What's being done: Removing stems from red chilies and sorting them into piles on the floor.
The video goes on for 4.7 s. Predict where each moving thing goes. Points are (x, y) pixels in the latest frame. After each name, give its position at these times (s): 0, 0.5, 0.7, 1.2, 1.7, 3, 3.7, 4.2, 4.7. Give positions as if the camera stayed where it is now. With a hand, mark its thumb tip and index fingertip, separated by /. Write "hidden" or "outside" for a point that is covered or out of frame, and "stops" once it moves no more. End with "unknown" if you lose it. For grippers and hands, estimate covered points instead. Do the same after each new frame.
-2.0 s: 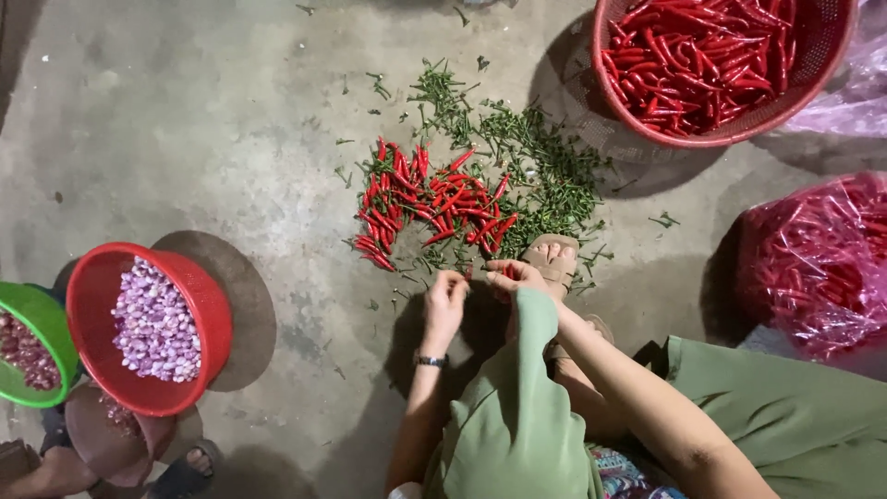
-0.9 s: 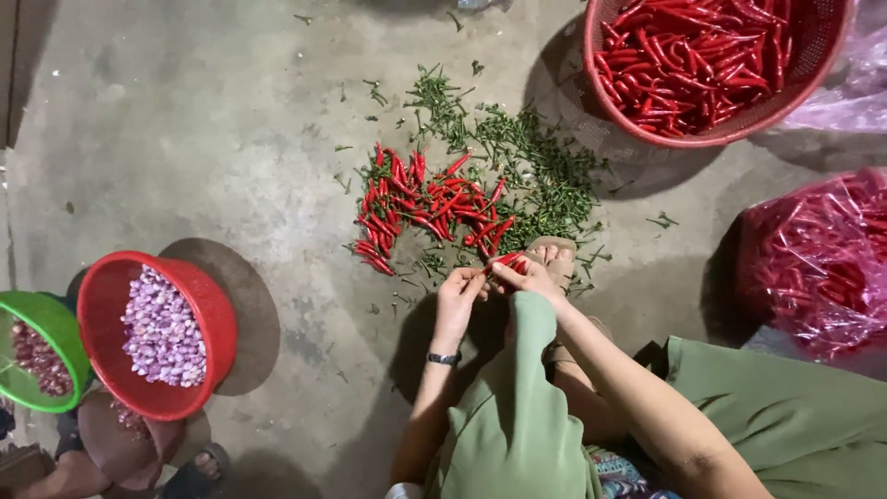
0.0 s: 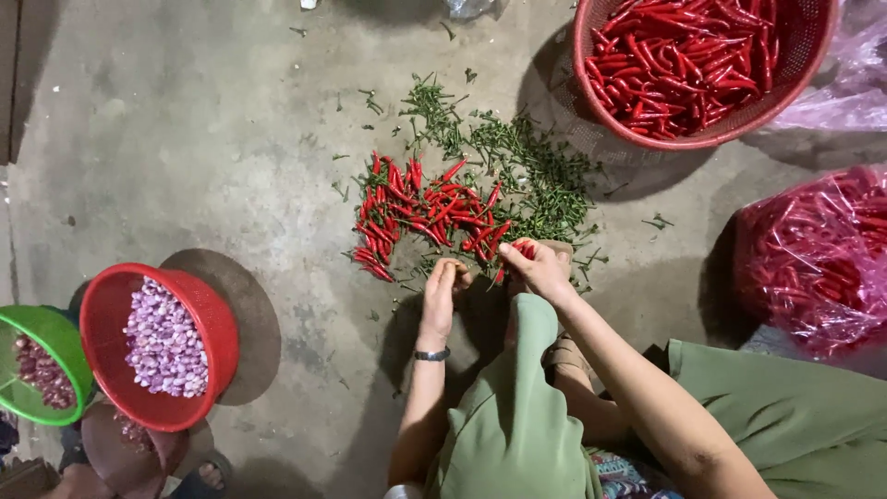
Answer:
pink plastic bag of chilies: (818, 259) (818, 259) (818, 259) (818, 259) (818, 259) (818, 259) (818, 259) (854, 249) (844, 242)
handful of red chilies: (524, 252) (526, 265) (545, 269) (516, 272) (512, 275) (551, 249) (693, 314) hidden hidden
red chili: hidden hidden hidden (459, 239) (505, 272) hidden hidden hidden hidden
left hand: (450, 262)/(464, 268) (504, 286)/(502, 283) (512, 273)/(516, 274) (458, 243)/(454, 234) (498, 279)/(501, 281) (536, 264)/(538, 259) (648, 304)/(663, 316) (577, 303)/(581, 306) (572, 289)/(577, 289)
right hand: (501, 250)/(504, 260) (509, 259)/(512, 270) (535, 235)/(543, 245) (497, 270)/(495, 264) (515, 249)/(512, 259) (535, 257)/(550, 262) (677, 319)/(685, 324) outside outside

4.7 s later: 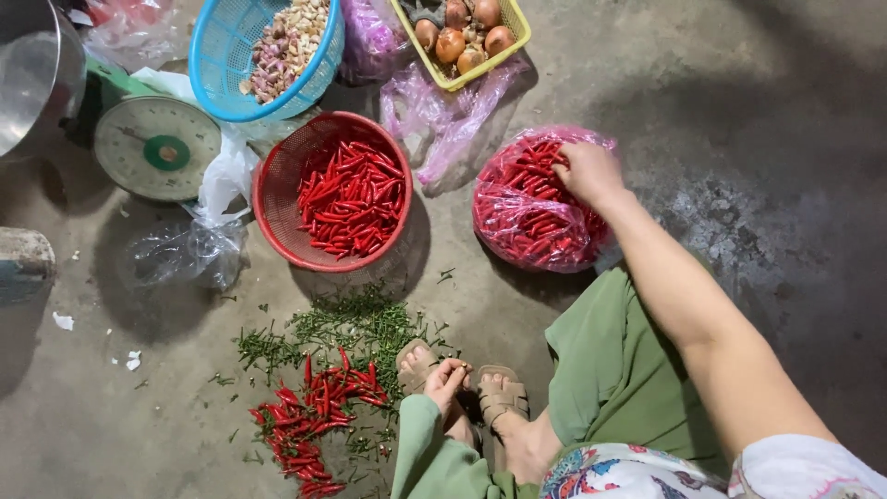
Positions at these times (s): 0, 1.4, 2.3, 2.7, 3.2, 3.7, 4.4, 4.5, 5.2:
pink plastic bag of chilies: (545, 201) (524, 221) stops
handful of red chilies: hidden hidden (392, 359) (383, 370) (424, 351) (418, 372) (412, 371) (414, 370) (393, 374)
left hand: (463, 370)/(467, 366) (429, 447)/(451, 400) (375, 385)/(372, 384) (353, 392)/(355, 392) (401, 372)/(391, 364) (361, 388)/(354, 391) (377, 374)/(357, 371) (374, 378)/(355, 373) (382, 397)/(382, 393)
right hand: (559, 167)/(564, 163) (379, 201)/(392, 187) (382, 370)/(388, 365) (371, 374)/(366, 369) (415, 362)/(412, 359) (402, 362)/(411, 370) (389, 389)/(397, 389) (397, 384)/(404, 384) (384, 381)/(387, 374)

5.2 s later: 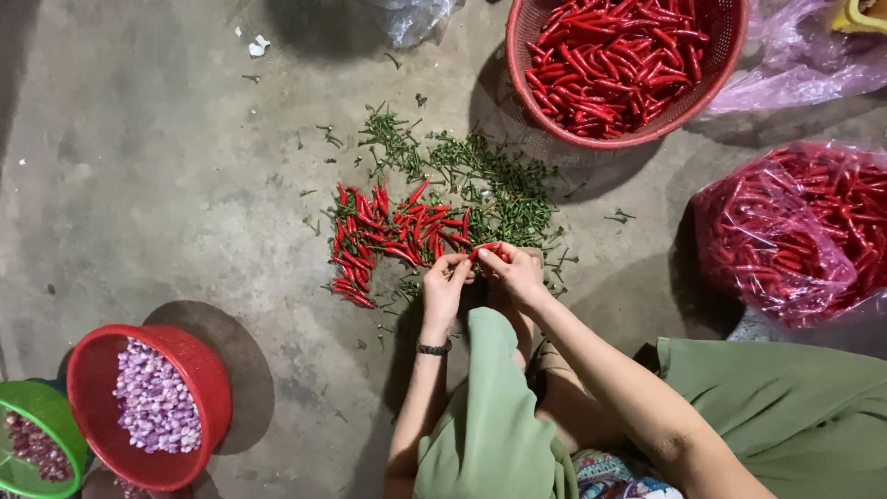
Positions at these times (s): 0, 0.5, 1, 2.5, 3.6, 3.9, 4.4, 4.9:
handful of red chilies: (491, 252) (496, 257) (517, 251) (527, 258) (535, 267) (526, 262) (520, 272) (508, 267)
left hand: (466, 263)/(466, 259) (475, 265)/(475, 266) (505, 274)/(508, 278) (504, 285)/(503, 286) (476, 285)/(485, 277) (476, 284)/(472, 280) (473, 277)/(465, 273) (495, 296)/(494, 296)
right hand: (481, 253)/(484, 248) (486, 240)/(484, 240) (498, 236)/(497, 230) (507, 252)/(514, 258) (534, 238)/(528, 254) (509, 265)/(518, 269) (503, 259)/(505, 265) (488, 274)/(494, 268)

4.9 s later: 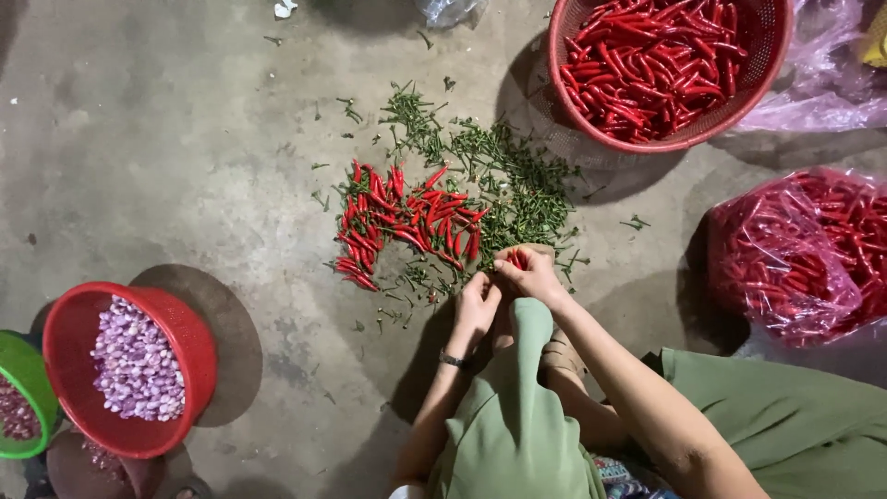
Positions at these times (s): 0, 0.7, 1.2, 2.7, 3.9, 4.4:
handful of red chilies: (514, 261) (522, 262) (518, 268) (500, 273) (509, 272) (504, 280)
left hand: (497, 288)/(496, 289) (499, 284)/(500, 280) (506, 291)/(507, 288) (466, 278)/(471, 273) (457, 264)/(450, 263) (482, 296)/(483, 293)

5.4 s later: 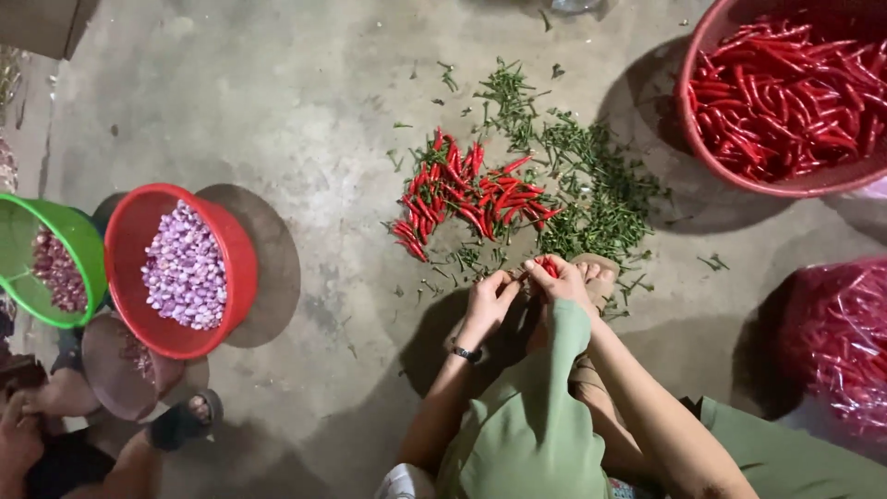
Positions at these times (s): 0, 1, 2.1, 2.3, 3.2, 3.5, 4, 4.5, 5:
handful of red chilies: (547, 268) (544, 259) (538, 266) (538, 279) (556, 268) (537, 270) (532, 269) (543, 268) (674, 195)
left hand: (517, 287)/(514, 289) (502, 265)/(503, 264) (522, 284)/(520, 275) (515, 284)/(526, 261) (439, 228)/(427, 230) (459, 245)/(441, 237) (503, 280)/(499, 262) (517, 286)/(518, 290) (392, 258)/(392, 220)
right hand: (527, 266)/(531, 266) (522, 256)/(525, 248) (518, 273)/(524, 265) (526, 290)/(530, 287) (531, 268)/(536, 268) (518, 272)/(524, 266) (506, 275)/(513, 267) (524, 264)/(530, 267) (707, 160)/(684, 165)

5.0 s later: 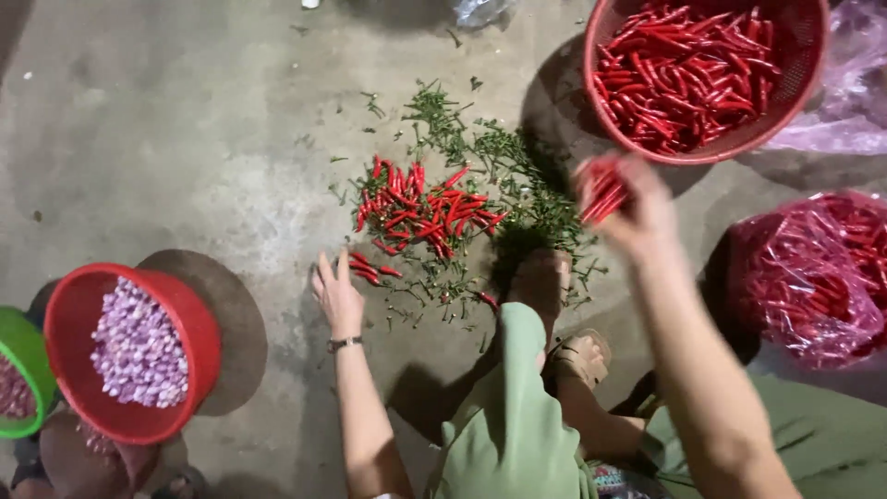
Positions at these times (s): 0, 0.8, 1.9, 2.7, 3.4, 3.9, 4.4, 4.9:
handful of red chilies: hidden (488, 293) (497, 279) (494, 285) (492, 287) (499, 276) (504, 278) (511, 297)
small red chili: hidden (395, 262) (395, 262) (395, 262) (395, 262) (395, 264) (484, 287) hidden
left hand: (352, 291)/(345, 253) (474, 297)/(472, 298) (485, 299)/(485, 298) (449, 279)/(445, 274) (469, 295)/(469, 296) (391, 264)/(395, 253) (482, 294)/(480, 291) (501, 303)/(502, 306)
right hand: (623, 155)/(605, 162) (478, 273)/(482, 277) (484, 273)/(487, 280) (472, 281)/(476, 264) (475, 271)/(483, 278) (493, 276)/(489, 275) (485, 281)/(491, 281) (504, 274)/(509, 286)

